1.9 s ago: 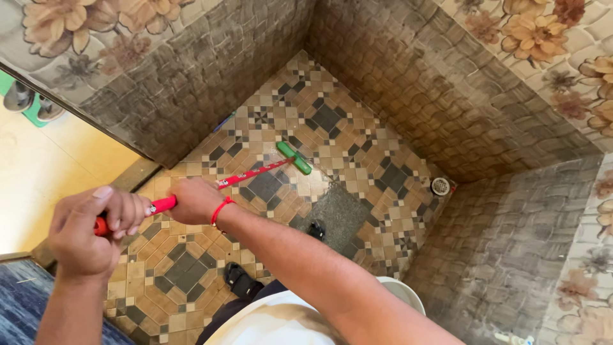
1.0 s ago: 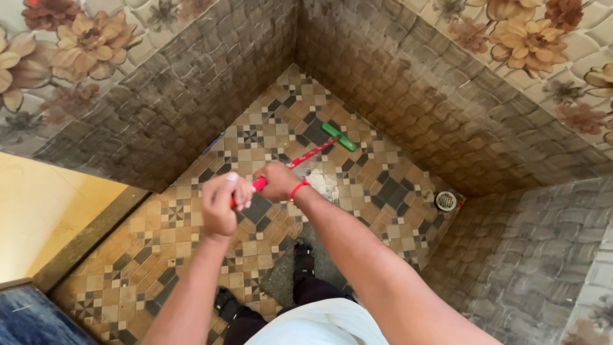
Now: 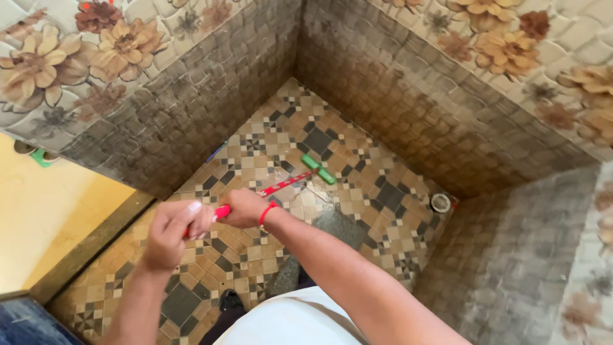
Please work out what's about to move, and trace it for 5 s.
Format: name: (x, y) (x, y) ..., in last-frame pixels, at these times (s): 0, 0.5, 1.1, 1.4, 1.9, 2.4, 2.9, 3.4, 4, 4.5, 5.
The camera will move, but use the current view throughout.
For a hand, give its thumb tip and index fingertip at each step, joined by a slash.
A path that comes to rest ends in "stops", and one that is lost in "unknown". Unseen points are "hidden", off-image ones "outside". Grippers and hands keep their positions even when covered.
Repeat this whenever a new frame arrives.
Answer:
floor squeegee with red handle and green head: (276, 188) (260, 198) (337, 174) (369, 160) (359, 145) (301, 147) (313, 148) (386, 164) (419, 169) (398, 176) (325, 174)
left hand: (188, 203)/(188, 231) (154, 217)/(152, 248) (287, 175)/(276, 196) (329, 160)/(316, 178) (315, 130)/(298, 147) (235, 111)/(217, 129) (252, 123)/(236, 140) (354, 157)/(338, 172) (392, 167)/(377, 183) (357, 162)/(343, 179) (281, 163)/(266, 184)
right hand: (215, 220)/(228, 216) (198, 222)/(208, 222) (287, 189)/(294, 190) (318, 176)/(324, 179) (306, 154)/(311, 159) (245, 149)/(249, 153) (260, 155)/(266, 161) (339, 177)/(344, 180) (370, 184)/(378, 186) (341, 184)/(349, 186) (280, 184)/(285, 186)

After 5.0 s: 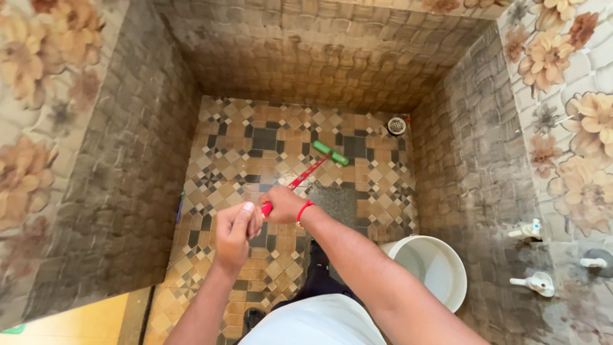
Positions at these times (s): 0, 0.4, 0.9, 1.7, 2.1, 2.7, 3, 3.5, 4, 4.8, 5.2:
floor squeegee with red handle and green head: (298, 180) (248, 204) (244, 210) (285, 126) (305, 107) (294, 142) (286, 159) (270, 216) (278, 232) (325, 182) (342, 162)
left hand: (249, 204)/(248, 232) (188, 239)/(190, 263) (217, 272)/(208, 282) (273, 159)/(272, 168) (311, 140)/(303, 147) (286, 185)/(274, 191) (272, 198)/(257, 204) (222, 272)/(218, 273) (241, 293)/(230, 300) (299, 219)/(288, 229) (325, 189)/(317, 200)
right hand: (265, 211)/(271, 210) (217, 237)/(221, 231) (224, 250)/(233, 244) (269, 172)/(275, 166) (295, 153)/(302, 143) (278, 185)/(282, 178) (262, 192)/(262, 185) (225, 238)/(232, 231) (248, 255)/(255, 248) (288, 210)/(292, 206) (309, 191)/(311, 191)

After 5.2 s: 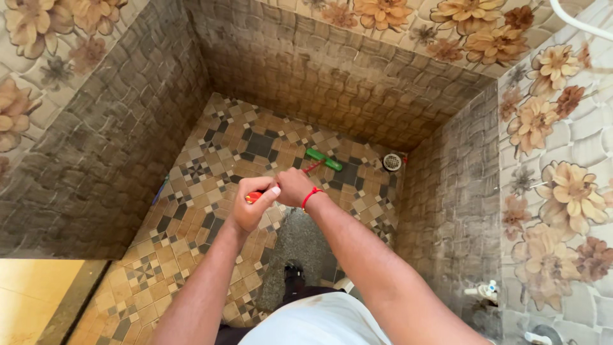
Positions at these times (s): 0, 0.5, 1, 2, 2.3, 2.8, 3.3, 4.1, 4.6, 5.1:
floor squeegee with red handle and green head: (306, 171) (283, 194) (242, 208) (284, 178) (338, 153) (373, 142) (304, 165) (234, 203) (322, 171) (378, 152)
left hand: (277, 191)/(269, 200) (189, 218)/(223, 234) (127, 203)/(152, 234) (218, 175)/(223, 202) (293, 150)/(296, 175) (336, 146)/(340, 170) (240, 171)/(247, 198) (125, 191)/(137, 221) (258, 152)/(261, 179) (334, 163)/(338, 185)
right hand: (274, 193)/(277, 193) (247, 221)/(252, 214) (194, 221)/(203, 222) (246, 196)/(252, 190) (308, 172)/(309, 166) (346, 167)/(344, 161) (270, 191)/(271, 183) (184, 211)/(199, 207) (281, 179)/(287, 176) (343, 182)/(344, 172)

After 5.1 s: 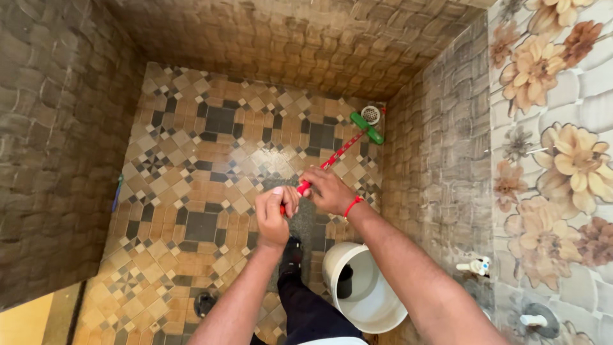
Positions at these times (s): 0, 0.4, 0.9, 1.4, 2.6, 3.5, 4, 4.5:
floor squeegee with red handle and green head: (332, 159) (309, 184) (225, 236) (154, 284) (323, 187) (321, 177) (209, 236) (199, 249)
left hand: (277, 188)/(286, 211) (241, 205)/(249, 230) (127, 256)/(138, 286) (10, 335)/outside (291, 230)/(295, 240) (287, 213)/(281, 234) (136, 256)/(146, 286) (121, 291)/(131, 312)
right hand: (300, 193)/(301, 180) (275, 209)/(278, 198) (186, 250)/(199, 234) (116, 292)/(141, 273) (302, 217)/(296, 207) (296, 207)/(291, 193) (179, 247)/(189, 236) (180, 257)/(183, 246)

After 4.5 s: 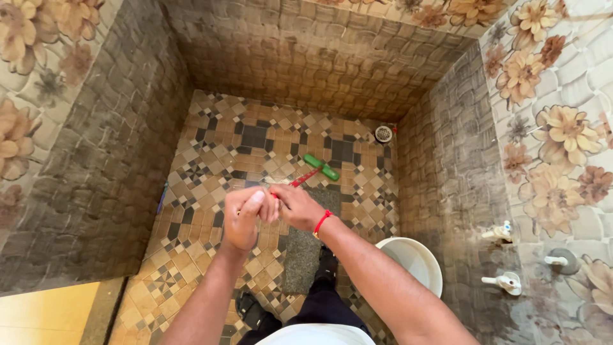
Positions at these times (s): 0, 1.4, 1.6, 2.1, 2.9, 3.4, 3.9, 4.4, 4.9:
floor squeegee with red handle and green head: (298, 182) (382, 118) (365, 137) (308, 186) (299, 189) (358, 146) (403, 101) (405, 109) (363, 130)
left hand: (258, 194)/(261, 216) (362, 133)/(359, 154) (340, 155)/(338, 178) (264, 191)/(265, 221) (265, 212)/(264, 240) (342, 170)/(342, 190) (402, 118)/(400, 129) (399, 125)/(393, 143) (325, 123)/(327, 150)
right hand: (272, 200)/(271, 195) (355, 145)/(355, 142) (337, 166)/(337, 164) (277, 204)/(277, 203) (276, 215)/(274, 211) (336, 178)/(333, 172) (382, 138)/(377, 129) (377, 142)/(375, 135) (322, 146)/(320, 150)

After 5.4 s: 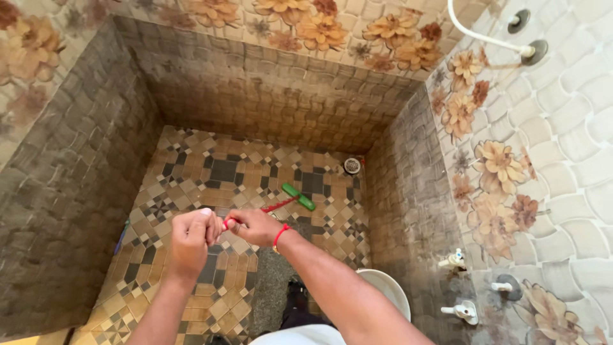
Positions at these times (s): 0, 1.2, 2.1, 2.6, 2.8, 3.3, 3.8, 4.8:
floor squeegee with red handle and green head: (268, 209) (309, 194) (330, 162) (265, 208) (235, 232) (184, 284) (211, 254) (309, 137)
left hand: (205, 210)/(207, 239) (269, 216)/(273, 240) (290, 179)/(296, 200) (207, 231)/(218, 257) (160, 260)/(177, 287) (90, 324)/outside (143, 291)/(158, 318) (282, 143)/(286, 166)
right hand: (227, 226)/(231, 226) (283, 221)/(284, 218) (302, 188)/(301, 188) (235, 235)/(240, 233) (202, 257)/(210, 254) (152, 318)/(168, 300) (190, 285)/(195, 271) (289, 168)/(285, 157)

